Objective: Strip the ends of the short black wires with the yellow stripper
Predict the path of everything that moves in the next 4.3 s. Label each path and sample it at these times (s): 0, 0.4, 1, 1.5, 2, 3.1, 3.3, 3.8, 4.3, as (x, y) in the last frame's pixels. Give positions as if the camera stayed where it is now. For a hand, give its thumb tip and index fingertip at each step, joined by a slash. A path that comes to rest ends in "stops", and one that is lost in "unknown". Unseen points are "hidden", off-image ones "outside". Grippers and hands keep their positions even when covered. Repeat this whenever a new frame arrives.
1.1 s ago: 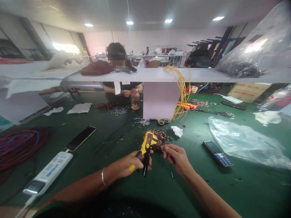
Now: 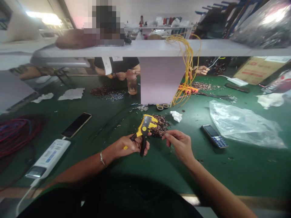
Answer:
yellow and black wire stripper: (145, 129) (144, 130) (140, 122) (140, 122) (143, 128) (144, 130) stops
short black wire: (166, 137) (168, 138) (161, 144) (164, 142) (164, 139) (164, 137) (163, 137) (158, 143) (156, 144)
left hand: (133, 150)/(150, 137) (133, 154)/(151, 137) (135, 145)/(148, 128) (134, 144)/(147, 129) (135, 151)/(150, 135) (135, 152)/(151, 137) (136, 152)/(151, 138) (137, 154)/(151, 141) (136, 152)/(150, 140)
right hand: (165, 134)/(165, 135) (166, 136)/(166, 138) (158, 143)/(159, 147) (160, 140)/(162, 144) (162, 138)/(163, 142) (164, 136)/(162, 138) (163, 136)/(161, 139) (158, 142)/(156, 146) (157, 145)/(154, 149)

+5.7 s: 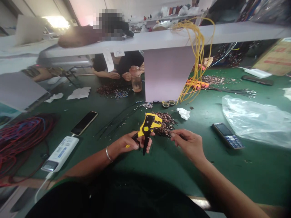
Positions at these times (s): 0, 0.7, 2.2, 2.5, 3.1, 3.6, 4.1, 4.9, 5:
yellow and black wire stripper: (146, 128) (149, 133) (149, 134) (149, 134) (149, 135) (149, 135) (149, 133) (146, 129) (146, 129)
left hand: (136, 149)/(153, 136) (139, 152)/(154, 143) (141, 155)/(156, 142) (141, 156)/(156, 143) (141, 156)/(155, 144) (142, 156)/(155, 144) (144, 153)/(153, 144) (145, 149)/(148, 143) (143, 149)/(148, 142)

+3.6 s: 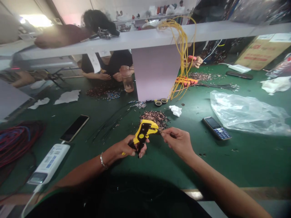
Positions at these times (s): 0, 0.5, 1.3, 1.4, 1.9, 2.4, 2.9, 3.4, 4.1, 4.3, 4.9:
yellow and black wire stripper: (142, 134) (142, 133) (138, 130) (139, 129) (133, 117) (141, 116) (139, 116) (140, 118) (145, 120) (146, 127) (142, 122)
short black wire: (162, 133) (163, 131) (160, 130) (163, 130) (161, 134) (160, 136) (166, 128) (159, 124) (158, 123) (161, 124) (154, 126)
left hand: (136, 157)/(148, 143) (138, 154)/(147, 143) (139, 149)/(141, 143) (137, 150)/(142, 142) (139, 136)/(139, 127) (146, 133)/(144, 126) (137, 139)/(147, 125) (137, 143)/(147, 128) (141, 135)/(144, 122) (139, 135)/(143, 121) (143, 140)/(147, 132)
right hand: (162, 134)/(162, 137) (163, 133)/(163, 136) (161, 132)/(161, 133) (162, 131)/(161, 133) (161, 135)/(160, 139) (160, 137)/(161, 140) (166, 130)/(165, 133) (161, 124)/(161, 131) (157, 124)/(159, 129) (156, 126)/(157, 128) (152, 128)/(154, 131)

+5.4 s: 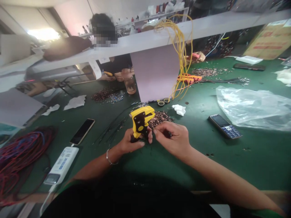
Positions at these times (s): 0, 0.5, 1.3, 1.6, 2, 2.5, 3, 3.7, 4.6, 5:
yellow and black wire stripper: (140, 124) (142, 125) (152, 139) (154, 142) (154, 140) (152, 135) (153, 135) (150, 128) (142, 121) (139, 120)
short black wire: (156, 130) (158, 125) (170, 151) (171, 153) (169, 153) (167, 152) (167, 152) (165, 146) (156, 125) (157, 122)
left hand: (147, 145)/(147, 141) (147, 144)/(151, 130) (147, 143)/(146, 128) (147, 144)/(147, 128) (145, 142)/(144, 126) (144, 141)/(145, 127) (143, 140)/(145, 129) (142, 137)/(144, 130) (140, 138)/(149, 130) (133, 128)/(149, 126)
right hand: (157, 129)/(157, 139) (159, 126)/(160, 133) (157, 130)/(159, 131) (159, 129)/(161, 130) (156, 130)/(160, 132) (156, 132)/(157, 132) (157, 133)/(158, 133) (156, 130)/(159, 132) (154, 126)/(155, 128) (158, 124)/(158, 126)

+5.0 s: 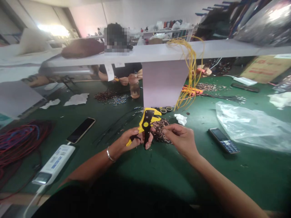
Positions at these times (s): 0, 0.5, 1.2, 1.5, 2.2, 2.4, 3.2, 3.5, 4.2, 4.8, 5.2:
yellow and black wire stripper: (146, 124) (148, 127) (146, 128) (151, 128) (160, 141) (160, 141) (158, 138) (153, 129) (153, 126) (149, 129) (147, 128)
short black wire: (164, 129) (167, 129) (166, 131) (165, 134) hidden hidden (173, 146) (162, 134) (199, 149) (171, 136) (169, 135)
left hand: (140, 132)/(155, 132) (141, 150)/(157, 133) (144, 147)/(158, 132) (149, 151)/(154, 140) (147, 142)/(152, 133) (146, 142)/(152, 134) (146, 141)/(149, 135) (147, 139)/(149, 137) (150, 141)/(152, 138) (141, 145)/(152, 143) (139, 146)/(152, 140)
right hand: (166, 131)/(165, 133) (167, 132)/(166, 136) (168, 133)/(166, 139) (165, 135)/(164, 140) (162, 138)/(165, 140) (162, 138)/(164, 138) (165, 139)/(166, 141) (161, 135)/(162, 136) (191, 147)/(194, 150) (169, 138)/(169, 140) (167, 136)/(167, 139)

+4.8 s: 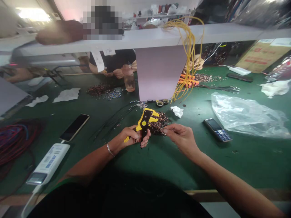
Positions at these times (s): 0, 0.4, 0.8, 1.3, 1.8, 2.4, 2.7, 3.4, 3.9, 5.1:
short black wire: (165, 130) (164, 128) (166, 125) (164, 125) (163, 126) (164, 127) (164, 127) (165, 127) (168, 123) (150, 135)
left hand: (137, 140)/(147, 137) (134, 141)/(147, 134) (133, 141)/(148, 138) (133, 143)/(150, 141) (132, 145)/(152, 140) (132, 145)/(147, 142) (133, 148)/(147, 143) (137, 147)/(146, 143) (144, 145)/(148, 142) (147, 142)/(147, 139)
right hand: (164, 131)/(164, 134) (162, 129)/(162, 133) (165, 127)/(165, 129) (164, 127)/(165, 129) (163, 129)/(164, 131) (164, 129)/(164, 131) (165, 130)/(164, 132) (165, 130)/(164, 132) (168, 125)/(167, 127) (148, 139)/(149, 137)

